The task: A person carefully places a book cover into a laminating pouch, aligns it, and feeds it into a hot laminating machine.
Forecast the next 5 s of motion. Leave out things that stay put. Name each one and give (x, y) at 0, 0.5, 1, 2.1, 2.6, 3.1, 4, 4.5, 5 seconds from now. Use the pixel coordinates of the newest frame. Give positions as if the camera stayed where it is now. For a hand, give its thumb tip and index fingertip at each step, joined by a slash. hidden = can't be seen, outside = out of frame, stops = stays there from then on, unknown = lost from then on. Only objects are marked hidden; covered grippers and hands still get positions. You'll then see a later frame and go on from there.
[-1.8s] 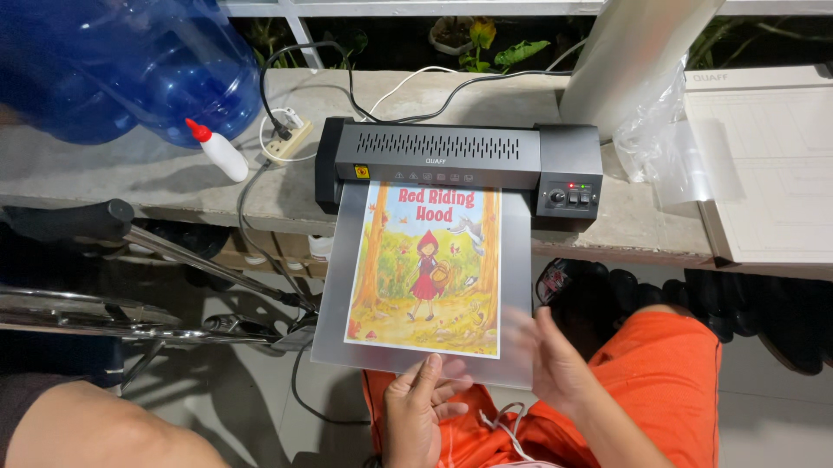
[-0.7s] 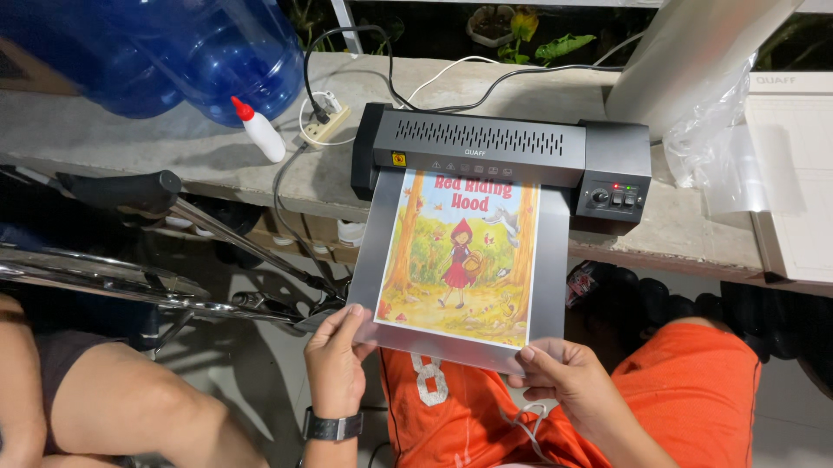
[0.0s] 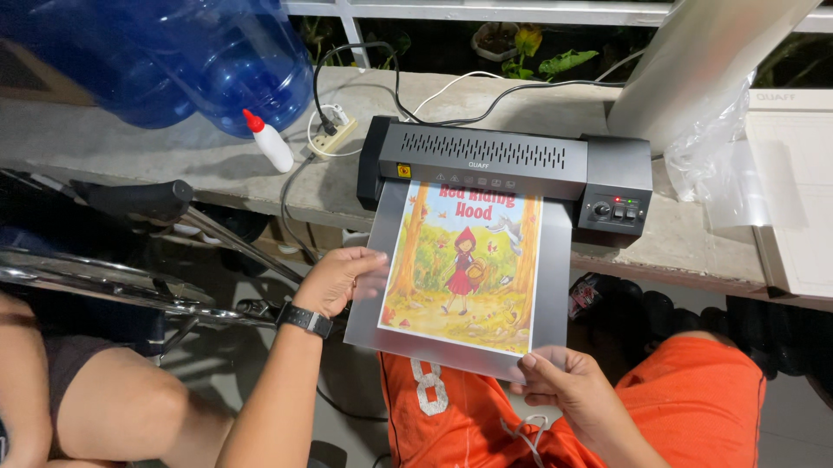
Little Red Riding Hood cover in clear laminating pouch: (463, 263) (463, 261) (463, 259) (467, 254) (465, 252) (465, 250) (467, 248) stops
left hand: (384, 258)/(386, 261) (381, 270)/(379, 274) (365, 294)/(366, 298) (358, 305)/(358, 311) (356, 311)/(358, 315) (352, 314)/(358, 318) (331, 308)/(364, 307) (390, 306)/(401, 316) (390, 307)/(398, 312)
right hand: (525, 357)/(525, 371) (535, 318)/(525, 326) (530, 340)/(529, 348) (532, 349)/(533, 359) (532, 347)/(533, 360) (533, 347)/(534, 359) (532, 344)/(533, 355) (534, 339)/(533, 352) (526, 298)/(531, 318)

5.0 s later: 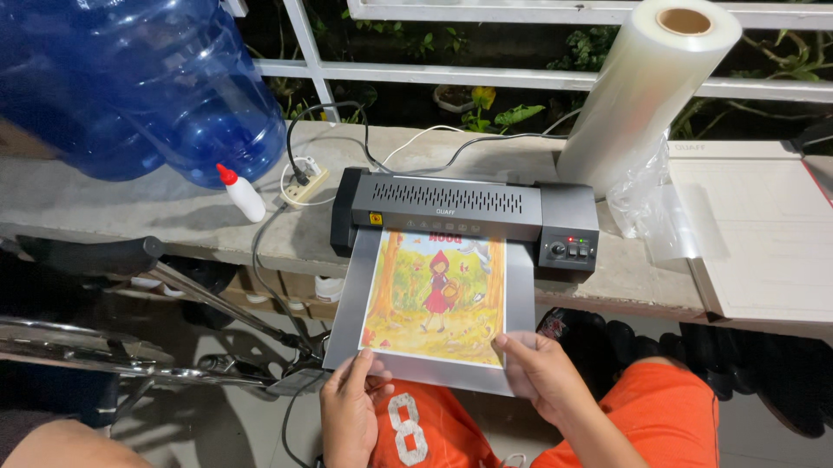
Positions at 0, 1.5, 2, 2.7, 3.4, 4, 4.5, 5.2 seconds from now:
left hand: (365, 352)/(374, 357) (375, 352)/(377, 351) (399, 349)/(403, 351) (406, 352)/(413, 351) (412, 345)/(423, 356) stops
right hand: (497, 336)/(504, 355) (498, 353)/(513, 374) (497, 356)/(501, 371) (499, 357)/(500, 371) (501, 356)/(504, 374) (507, 329)/(532, 365) (518, 342)/(527, 344) (439, 301)/(441, 259)

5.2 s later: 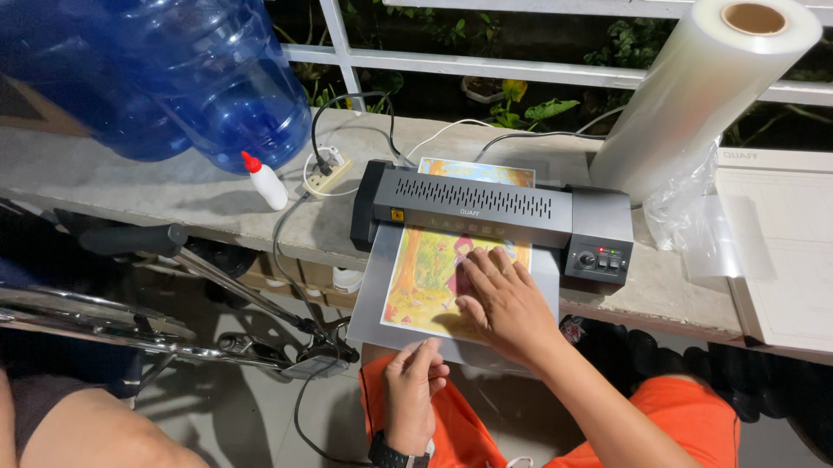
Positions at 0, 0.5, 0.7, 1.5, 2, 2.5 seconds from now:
left hand: (434, 343)/(437, 352) (433, 344)/(437, 350) (433, 345)/(439, 349) (435, 340)/(437, 346) (438, 334)/(437, 338) (434, 319)/(436, 327)
right hand: (459, 303)/(463, 259) (473, 389)/(467, 366) (531, 356)/(529, 334) (518, 342)/(526, 327) stops

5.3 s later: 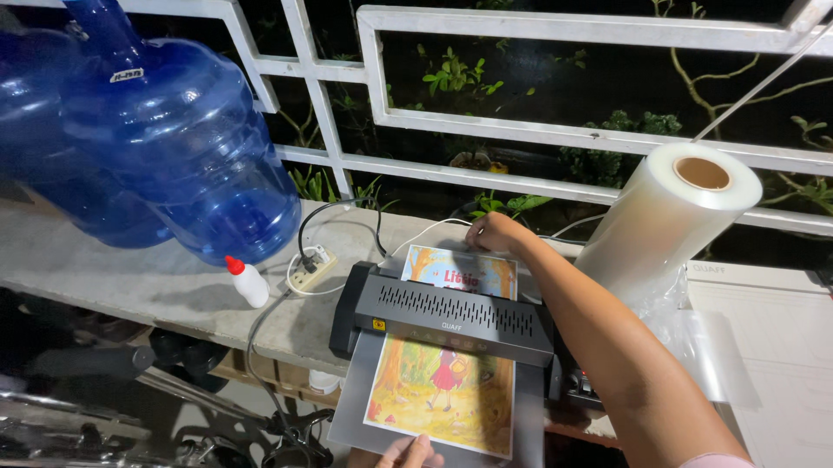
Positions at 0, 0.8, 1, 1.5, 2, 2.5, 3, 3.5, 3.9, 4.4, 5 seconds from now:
left hand: (424, 438)/(431, 443) (435, 457)/(440, 448) (428, 433)/(430, 437) (425, 437)/(428, 439) (425, 436)/(428, 438) (426, 434)/(428, 436) (427, 433)/(430, 436) (425, 431)/(428, 435) (426, 429)/(428, 432) stops
right hand: (482, 241)/(467, 247) (488, 241)/(475, 250) (489, 239)/(472, 244) (488, 234)/(467, 239) (487, 235)/(467, 238) (482, 236)/(468, 240) (479, 236)/(471, 238) (496, 237)/(493, 241) (509, 235)/(499, 241) (501, 237)/(501, 244) (500, 234)/(499, 240)

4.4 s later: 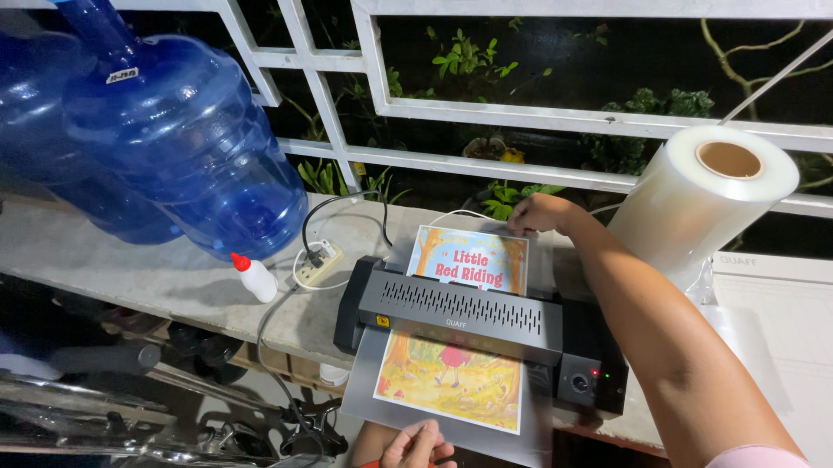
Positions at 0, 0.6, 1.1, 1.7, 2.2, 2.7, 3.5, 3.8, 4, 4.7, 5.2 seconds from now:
left hand: (434, 421)/(436, 422) (435, 419)/(438, 419) (436, 417)/(439, 421) (437, 416)/(440, 419) (437, 413)/(440, 419) (436, 412)/(441, 418) (434, 394)/(441, 405) (434, 392)/(441, 405) stops
right hand: (511, 226)/(512, 234) (511, 223)/(510, 230) (516, 221)/(509, 229) (515, 219)/(510, 228) (515, 219)/(510, 227) (519, 217)/(512, 226) (520, 216)/(512, 225) (518, 215)/(515, 226) stops

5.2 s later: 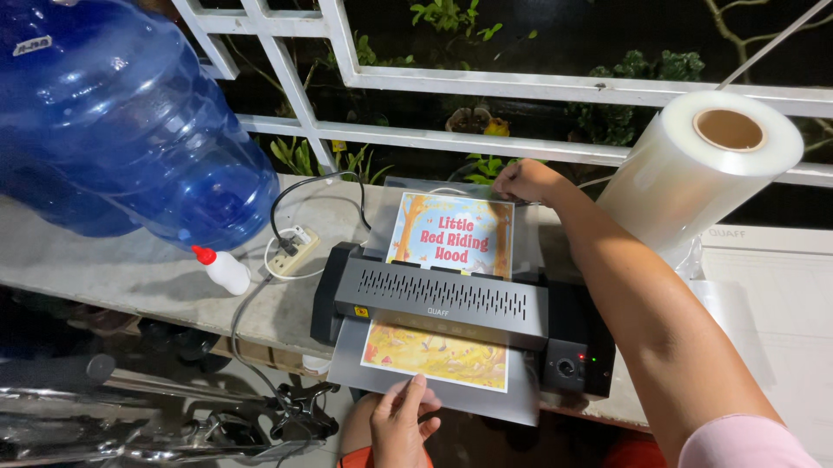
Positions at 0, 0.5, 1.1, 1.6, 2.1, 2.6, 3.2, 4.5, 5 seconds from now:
Little Red Riding Hood cover in clear laminating pouch: (437, 346) (451, 255) (452, 255) (453, 256) (452, 254) (451, 255) (452, 251) (443, 260) (444, 260)
large roll of clear plastic film: (689, 183) (689, 183) (689, 183) (689, 183) (689, 183) (689, 183) (689, 183) (672, 192) (682, 188)
left hand: (418, 375)/(424, 385) (417, 373)/(424, 383) (408, 370)/(412, 378) (406, 368)/(410, 374) (396, 371)/(397, 375) (316, 279)/(318, 277) (382, 207)/(380, 211) (382, 198)/(390, 198) (380, 197)/(391, 197)
right hand: (501, 185)/(504, 198) (499, 183)/(505, 198) (502, 184)/(503, 192) (504, 182)/(509, 182) (513, 183)/(519, 175) (518, 193)/(523, 185) (529, 206)/(530, 193) (605, 255)/(711, 201) (623, 258)/(695, 193)

